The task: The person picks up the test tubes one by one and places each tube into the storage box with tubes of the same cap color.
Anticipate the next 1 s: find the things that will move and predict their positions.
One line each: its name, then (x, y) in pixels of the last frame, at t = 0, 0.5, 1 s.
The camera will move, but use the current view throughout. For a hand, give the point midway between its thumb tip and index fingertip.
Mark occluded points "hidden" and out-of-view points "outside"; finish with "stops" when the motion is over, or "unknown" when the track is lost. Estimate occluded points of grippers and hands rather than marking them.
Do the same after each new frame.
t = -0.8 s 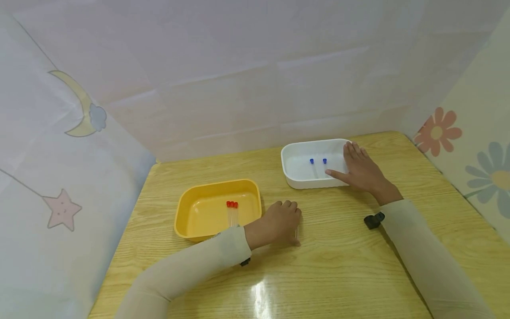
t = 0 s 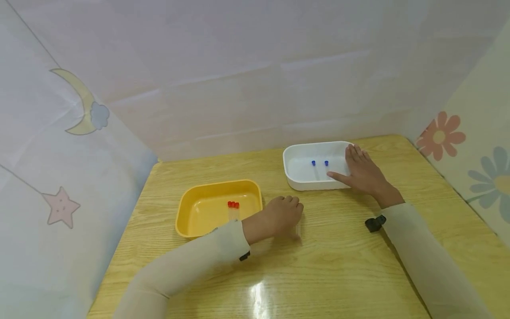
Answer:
clear test tube with blue cap: (300, 223) (303, 210) (304, 200)
left hand: (304, 225) (307, 212) (309, 204)

